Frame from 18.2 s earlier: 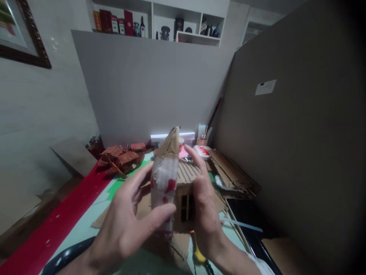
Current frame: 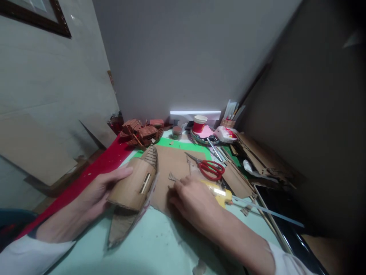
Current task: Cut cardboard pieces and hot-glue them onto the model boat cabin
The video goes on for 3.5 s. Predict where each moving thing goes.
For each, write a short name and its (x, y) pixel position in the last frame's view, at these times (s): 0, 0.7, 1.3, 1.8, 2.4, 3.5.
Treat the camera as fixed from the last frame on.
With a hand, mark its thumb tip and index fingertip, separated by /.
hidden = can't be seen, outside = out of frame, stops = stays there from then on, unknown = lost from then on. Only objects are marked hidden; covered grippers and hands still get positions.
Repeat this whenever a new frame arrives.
cardboard model boat with cabin: (134, 192) (140, 200) (142, 219) (143, 222) (144, 221) (136, 206)
small rectangular cardboard piece: hidden (176, 189) (158, 221) (155, 219) (159, 217) hidden
left hand: (141, 172)/(149, 171) (138, 179)/(148, 175) (148, 188)/(158, 180) (151, 190)/(158, 193) (151, 191)/(161, 186) (136, 174)/(144, 177)
right hand: (176, 197)/(177, 198) (176, 192)/(181, 200) (184, 221)/(163, 212) (181, 226)/(161, 212) (178, 216)/(164, 210) (190, 188)/(183, 191)

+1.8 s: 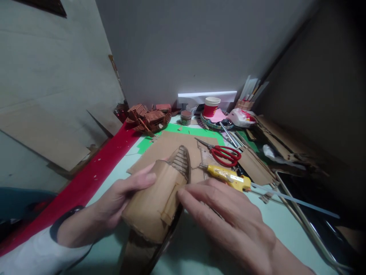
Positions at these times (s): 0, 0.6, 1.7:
cardboard model boat with cabin: (156, 206) (156, 205) (147, 190)
left hand: (163, 174)/(170, 177) (162, 175)/(172, 170) (145, 158)/(154, 161)
right hand: (202, 214)/(176, 197) (197, 202)/(178, 195) (205, 173)/(197, 176)

